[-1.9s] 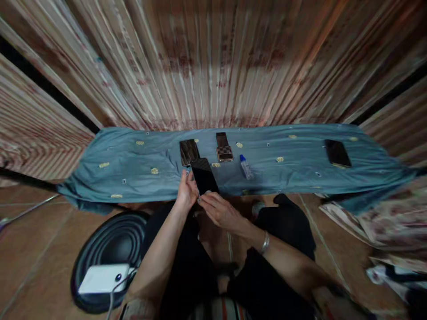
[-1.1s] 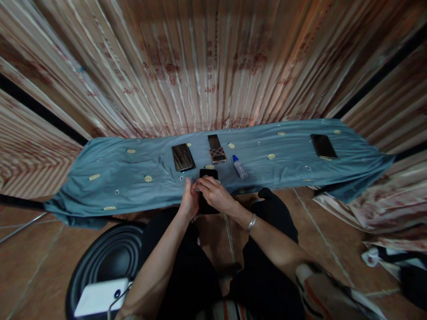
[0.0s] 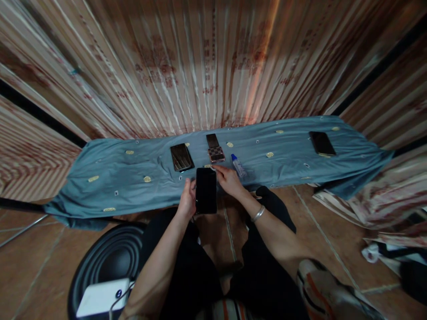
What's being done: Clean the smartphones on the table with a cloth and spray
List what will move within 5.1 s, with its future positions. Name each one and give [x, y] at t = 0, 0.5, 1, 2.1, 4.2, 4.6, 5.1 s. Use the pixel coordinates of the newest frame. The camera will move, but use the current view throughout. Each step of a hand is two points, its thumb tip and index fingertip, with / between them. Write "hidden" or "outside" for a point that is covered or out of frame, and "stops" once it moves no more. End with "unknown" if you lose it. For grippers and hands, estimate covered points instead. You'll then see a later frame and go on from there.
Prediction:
black smartphone: [206, 190] [198, 183] [195, 181] [197, 180] [218, 155] [214, 152] [215, 150]
small white cleaning cloth: [213, 168] [208, 181] [210, 194] [206, 198] [228, 176] [223, 170] [223, 171]
left hand: [189, 177]/[202, 176] [183, 177]/[193, 173] [178, 176]/[187, 170] [181, 176]/[192, 172] [211, 161]/[209, 158] [212, 159]/[206, 153] [212, 157]/[206, 151]
right hand: [218, 172]/[209, 166] [212, 185]/[203, 178] [214, 193]/[204, 186] [208, 197]/[200, 195] [224, 163]/[225, 166] [220, 159]/[221, 163] [220, 165]/[219, 160]

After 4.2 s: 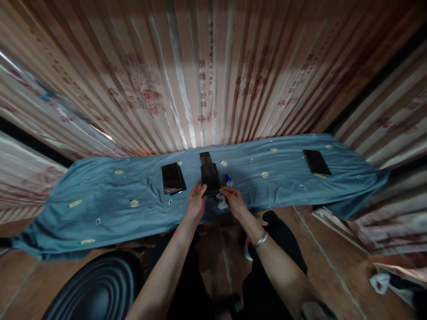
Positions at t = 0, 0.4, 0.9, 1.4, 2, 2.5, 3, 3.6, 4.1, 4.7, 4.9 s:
black smartphone: [211, 179] [208, 174] [209, 172] [209, 167] stops
small white cleaning cloth: [222, 201] [217, 194] [218, 194] hidden hidden hidden hidden [212, 179] [208, 189] [206, 187] [204, 188]
left hand: [204, 185]/[203, 181] [205, 181]/[200, 174] [206, 179]/[200, 172] [208, 175]/[203, 168] [208, 175]/[204, 168] [208, 174]/[203, 168] [207, 175]/[200, 167] [212, 182]/[211, 180] [205, 186]/[203, 186] [201, 184]/[203, 182] [200, 185]/[203, 182]
right hand: [217, 188]/[219, 190] [213, 182]/[215, 185] [214, 187]/[213, 182] [217, 180]/[214, 173] [216, 179]/[214, 173] [215, 179]/[214, 173] [217, 177]/[214, 168] [215, 180]/[209, 169] [216, 182]/[209, 175] [228, 186]/[228, 181] [226, 181]/[223, 182]

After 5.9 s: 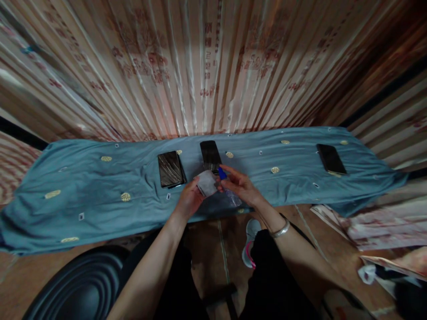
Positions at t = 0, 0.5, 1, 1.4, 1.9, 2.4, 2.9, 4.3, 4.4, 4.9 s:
black smartphone with dark gray back: [170, 169] [170, 169] [170, 169] [170, 169] [170, 169] [170, 169] [170, 169] [169, 167] [172, 167] [204, 171]
small white cleaning cloth: [207, 183] [211, 188] [211, 188] [209, 189] [211, 190] [212, 192] [211, 187] [208, 185] [209, 184] [221, 165]
clear spray bottle with blue cap: [229, 187] [225, 187] [224, 188] [229, 183] [236, 178] [246, 186] stops
left hand: [201, 176]/[210, 173] [203, 181]/[212, 175] [203, 181]/[212, 175] [202, 182]/[211, 176] [199, 182]/[210, 178] [203, 183]/[214, 183] [190, 182]/[184, 171] [180, 181]/[152, 165] [182, 181]/[154, 166] [209, 188]/[189, 168]
right hand: [222, 182]/[218, 166] [221, 188]/[215, 172] [221, 187]/[214, 174] [220, 189]/[212, 175] [236, 181]/[232, 165] [219, 177]/[215, 175] [214, 184]/[214, 181] [212, 180]/[213, 178] [213, 178]/[213, 177] [224, 163]/[220, 162]

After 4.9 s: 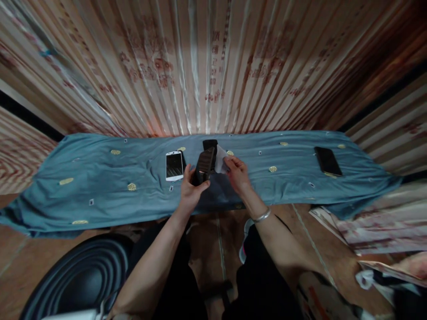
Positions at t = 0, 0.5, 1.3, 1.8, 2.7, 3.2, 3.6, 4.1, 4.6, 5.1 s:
black smartphone with dark gray back: [205, 166] [196, 164] [217, 176] [219, 178] [219, 181] [218, 184] [212, 176] [201, 170] [189, 168] [189, 166]
small white cleaning cloth: [221, 160] [204, 163] [232, 157] [235, 160] [231, 161] [216, 159] [205, 171] [194, 181] [196, 183] [201, 180]
left hand: [209, 181]/[191, 163] [208, 177]/[188, 162] [220, 195]/[208, 169] [226, 201]/[206, 166] [203, 178]/[222, 183] [205, 178]/[223, 183] [196, 176]/[214, 174] [181, 173]/[201, 175] [169, 171]/[193, 164] [172, 170]/[191, 163]
right hand: [224, 158]/[221, 157] [204, 177]/[201, 163] [229, 158]/[225, 153] [232, 161]/[228, 157] [229, 163]/[223, 157] [223, 172]/[214, 159] [212, 185]/[200, 174] [201, 199]/[188, 188] [205, 200]/[192, 189] [208, 194]/[199, 179]

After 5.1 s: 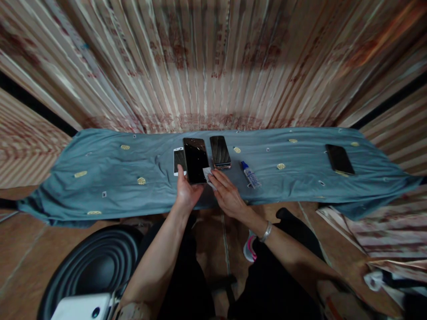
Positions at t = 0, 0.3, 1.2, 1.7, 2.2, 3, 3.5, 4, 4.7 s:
black smartphone with dark gray back: [196, 161] [207, 164] [223, 178] [216, 170] [207, 164] [209, 165] [222, 172] [218, 173] [217, 168]
small white cleaning cloth: [208, 175] [215, 168] [224, 154] [212, 168] [204, 178] [218, 165] [237, 166] [233, 169] [226, 163]
left hand: [180, 164]/[199, 158] [192, 167]/[209, 163] [210, 174]/[224, 172] [201, 171]/[214, 167] [192, 166]/[213, 169] [197, 168]/[210, 163] [210, 173]/[223, 171] [209, 170]/[207, 164] [223, 183]/[213, 168]
right hand: [216, 189]/[207, 174] [219, 182]/[212, 167] [224, 169]/[220, 153] [213, 184]/[206, 169] [206, 198]/[197, 184] [219, 178]/[216, 163] [239, 157]/[232, 154] [236, 161]/[229, 161] [227, 166]/[222, 157]

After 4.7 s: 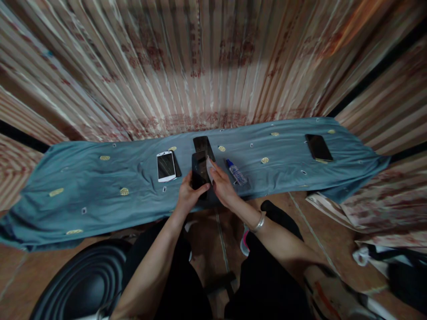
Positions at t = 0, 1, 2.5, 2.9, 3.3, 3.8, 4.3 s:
black smartphone with dark gray back: [200, 171] [199, 176] [197, 175] [197, 174] [197, 173] [195, 174] [210, 181]
small white cleaning cloth: [209, 164] [208, 161] [194, 165] [204, 157] [201, 163] [199, 167] [208, 154]
left hand: [208, 185]/[198, 171] [194, 180]/[205, 178] [196, 176]/[199, 174] unknown
right hand: [210, 168]/[205, 158] [208, 166]/[206, 154] [201, 178]/[192, 162] [207, 166]/[202, 154] [206, 172]/[197, 161] [205, 176]/[195, 164] [213, 165]/[205, 152]

